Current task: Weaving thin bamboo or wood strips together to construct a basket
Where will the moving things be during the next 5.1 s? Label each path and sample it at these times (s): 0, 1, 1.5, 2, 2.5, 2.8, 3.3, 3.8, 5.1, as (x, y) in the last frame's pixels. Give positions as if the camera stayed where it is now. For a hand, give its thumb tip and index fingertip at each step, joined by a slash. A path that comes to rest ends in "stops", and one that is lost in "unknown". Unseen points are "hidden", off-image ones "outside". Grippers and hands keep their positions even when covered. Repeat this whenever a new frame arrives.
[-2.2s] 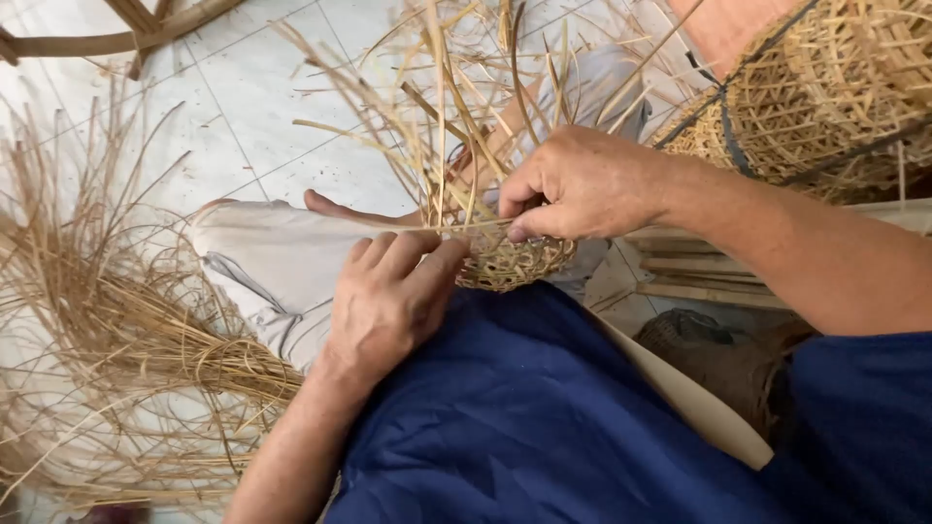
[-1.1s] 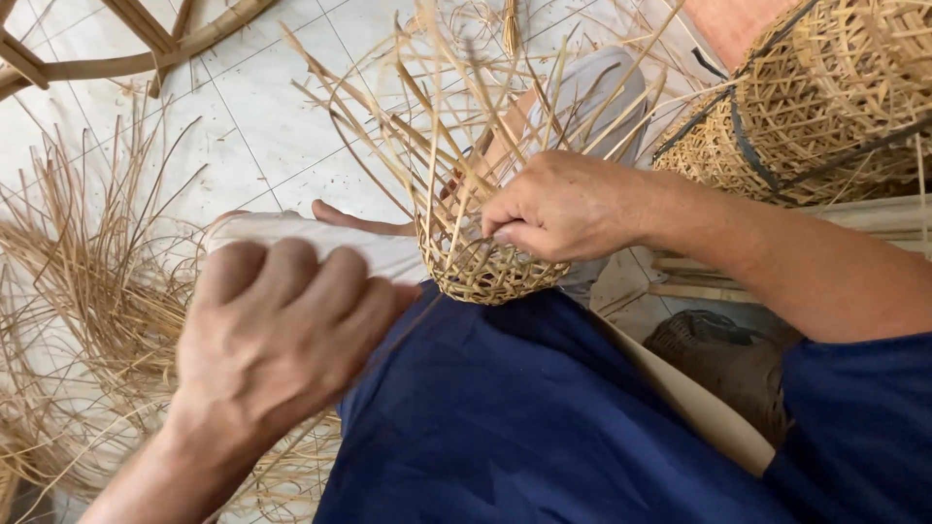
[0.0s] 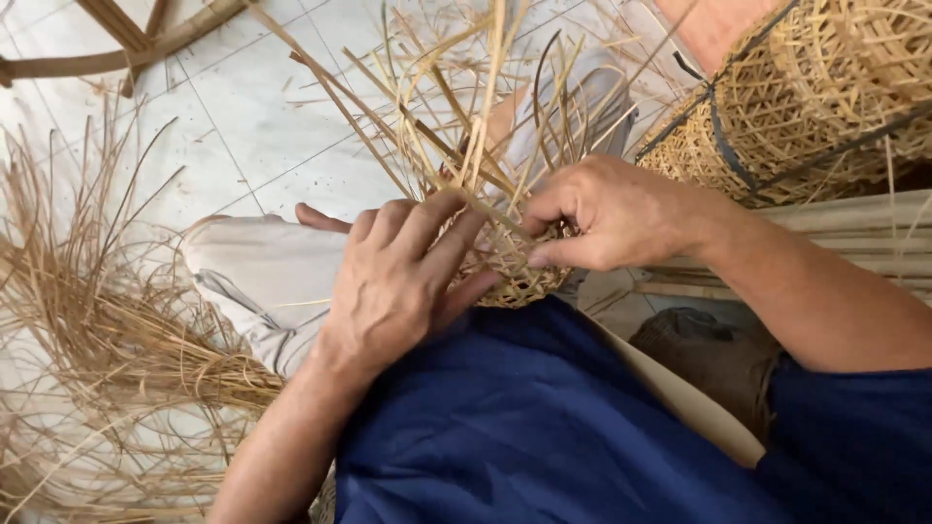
small unfinished woven bamboo basket: (502, 250) (520, 241) (517, 252) (511, 254) (515, 251) (516, 240) (523, 243) (511, 245) (519, 246)
left hand: (504, 271)/(483, 208) (517, 232)/(523, 204) (495, 235)/(528, 228) (497, 239)/(481, 245) (499, 252)/(504, 227) (491, 247)/(492, 218) (519, 246)/(523, 216) (514, 246)/(514, 225) (513, 250)/(522, 226)
right hand: (529, 269)/(541, 256) (540, 268)/(556, 228) (528, 278)/(545, 234) (522, 285)/(527, 230) (545, 270)/(528, 222) (674, 78)/(685, 49) (583, 199)/(563, 159) (505, 205)/(515, 207) (629, 131)/(664, 47)

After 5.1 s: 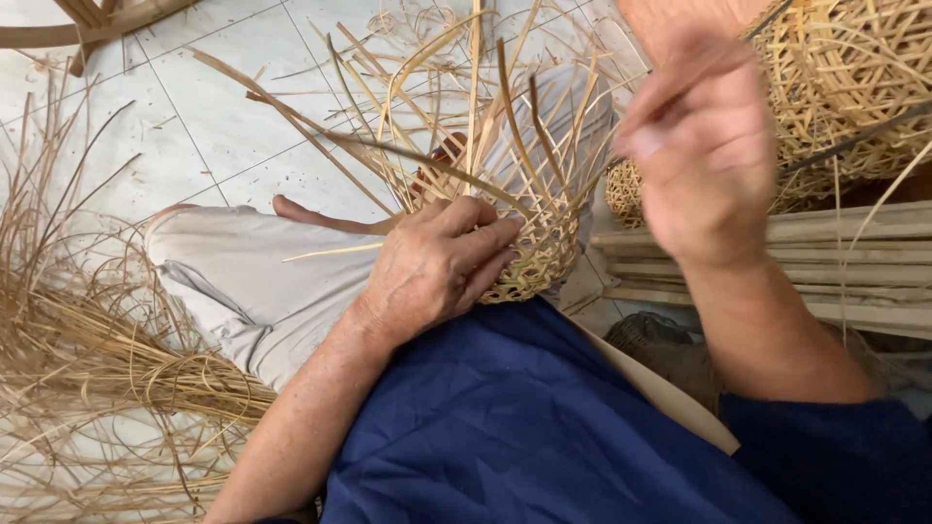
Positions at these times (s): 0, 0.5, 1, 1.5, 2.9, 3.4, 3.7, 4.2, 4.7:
small unfinished woven bamboo basket: (517, 243) (516, 246) (517, 246) (513, 247) (485, 248) (485, 244) (486, 239) (488, 248) (491, 259)
left hand: (510, 247)/(520, 224) (509, 251)/(510, 225) (511, 250)/(502, 234) (517, 250)/(514, 228) (450, 228)/(437, 234) (429, 234)/(363, 239) (345, 290)/(332, 303) (449, 283)/(413, 286) (500, 296)/(480, 231)
right hand: (631, 135)/(671, 56) (530, 242)/(526, 223) (524, 270)/(515, 224) (532, 256)/(518, 225) (480, 242)/(492, 242) (499, 239)/(503, 247) (495, 232)/(496, 242) (508, 248)/(494, 248) (511, 278)/(518, 269)

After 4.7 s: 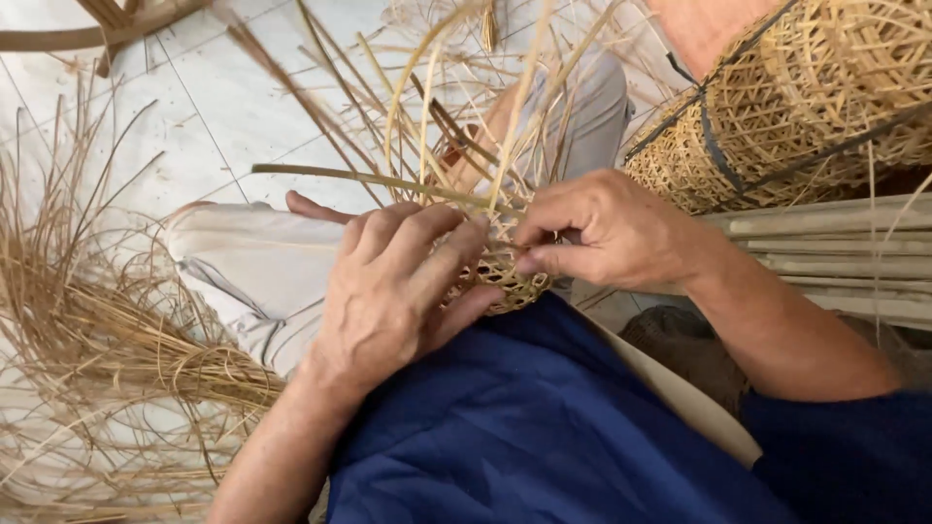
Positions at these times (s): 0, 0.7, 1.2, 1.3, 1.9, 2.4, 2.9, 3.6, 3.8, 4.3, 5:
small unfinished woven bamboo basket: (495, 255) (501, 240) (498, 242) (498, 242) (498, 245) (498, 239) (503, 237) (503, 237) (500, 237) (497, 239) (488, 232)
left hand: (503, 292)/(482, 226) (502, 263)/(484, 203) (478, 228)/(494, 217) (488, 224)/(473, 228) (460, 234)/(495, 218) (482, 226)/(495, 210) (497, 231)/(504, 208) (493, 227)/(505, 220) (495, 228)/(505, 221) (495, 234)/(504, 231) (480, 222)/(485, 202)
right hand: (516, 274)/(523, 265) (515, 271)/(526, 232) (510, 272)/(504, 225) (515, 276)/(503, 229) (511, 272)/(504, 230) (522, 209)/(505, 204) (561, 224)/(548, 199) (508, 174)/(512, 154) (516, 182)/(490, 174) (493, 197)/(487, 182) (512, 193)/(495, 195)

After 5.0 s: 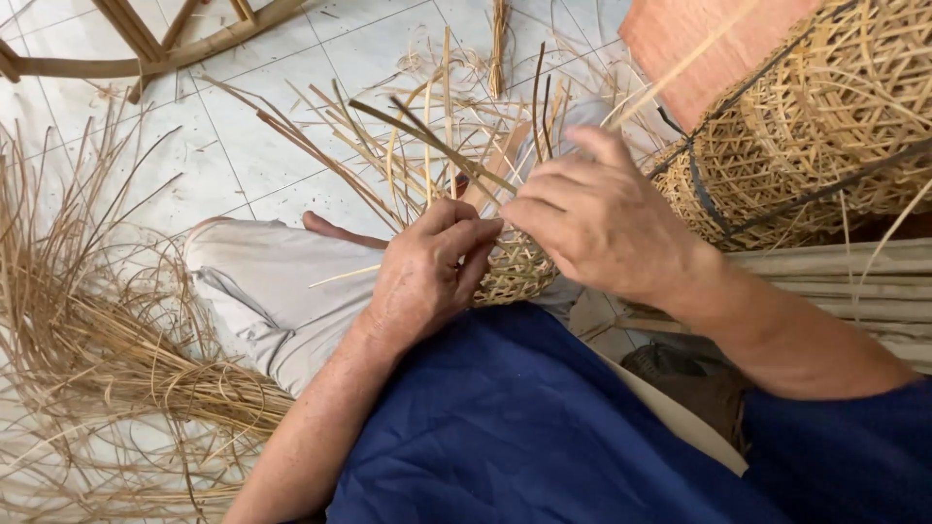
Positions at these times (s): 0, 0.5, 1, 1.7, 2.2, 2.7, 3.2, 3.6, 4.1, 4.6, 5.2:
left hand: (492, 240)/(498, 222) (498, 240)/(490, 229) (498, 243)/(492, 242) (494, 240)/(484, 241) (468, 290)/(461, 285) (474, 233)/(481, 213) (464, 228)/(451, 222) (330, 254)/(331, 282) (395, 367)/(374, 375) (502, 289)/(483, 230) (512, 265)/(517, 223)
right hand: (522, 214)/(508, 214) (529, 198)/(481, 207) (520, 214)/(492, 221) (497, 237)/(501, 239) (499, 232)/(503, 247) (498, 239)/(487, 246) (497, 256)/(495, 262) (505, 248)/(500, 256) (505, 257)/(496, 266) (511, 269)/(515, 263) (517, 282)/(513, 259)

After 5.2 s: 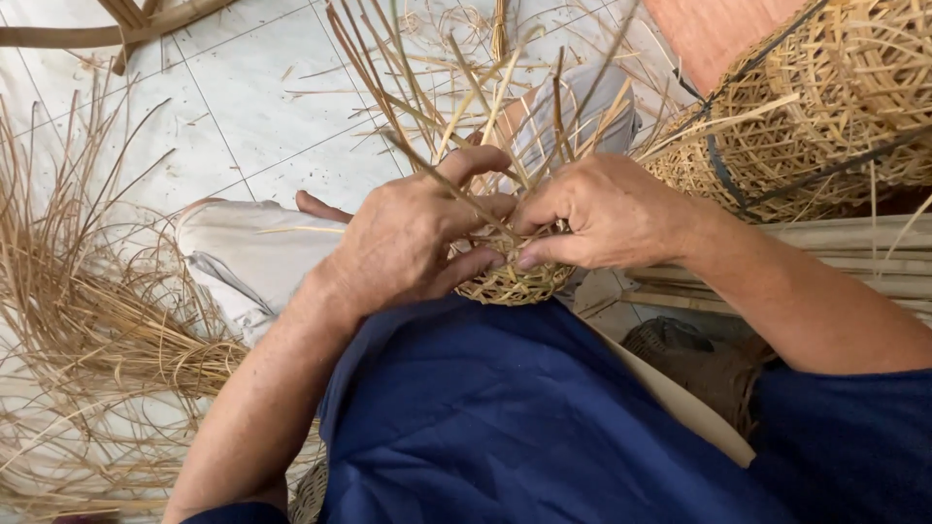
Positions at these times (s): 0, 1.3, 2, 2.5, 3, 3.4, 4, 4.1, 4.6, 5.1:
left hand: (512, 254)/(517, 209) (488, 245)/(496, 234) (511, 243)/(508, 215) (504, 242)/(507, 215) (514, 251)/(517, 225) (511, 254)/(514, 232) (505, 247)/(512, 216) (510, 248)/(497, 241) (510, 250)/(504, 222) (481, 236)/(494, 210)
right hand: (518, 270)/(514, 244) (518, 234)/(519, 241) (533, 270)/(540, 222) (547, 213)/(520, 198) (506, 181)/(490, 178) (516, 210)/(505, 206) (602, 196)/(594, 216) (520, 213)/(503, 219) (546, 211)/(526, 207) (526, 245)/(546, 248)

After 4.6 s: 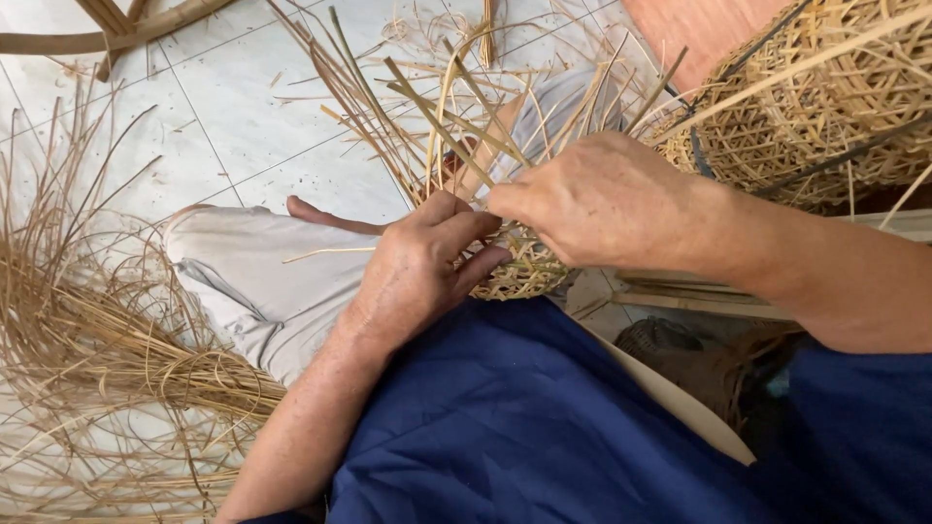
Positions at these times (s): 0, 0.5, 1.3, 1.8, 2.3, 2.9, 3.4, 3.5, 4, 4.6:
small unfinished woven bamboo basket: (510, 246) (511, 251) (511, 254) (509, 265) (494, 238) (487, 254) (495, 253) (498, 253) (498, 247) (489, 251)
left hand: (504, 251)/(498, 223) (476, 236)/(489, 210) (462, 239)/(487, 210) (499, 296)/(493, 291) (405, 290)/(382, 312) (477, 181)/(439, 203) (482, 235)/(474, 202) (477, 229)/(484, 198) (474, 221)/(493, 202) (472, 234)/(471, 223)
right hand: (539, 212)/(520, 208) (521, 245)/(539, 248) (515, 259)/(504, 255) (504, 270)/(508, 278) (505, 236)/(499, 241) (505, 265)/(512, 260) (521, 257)/(523, 255) (524, 254)/(528, 251) (517, 245)/(516, 238) (501, 246)/(505, 238)

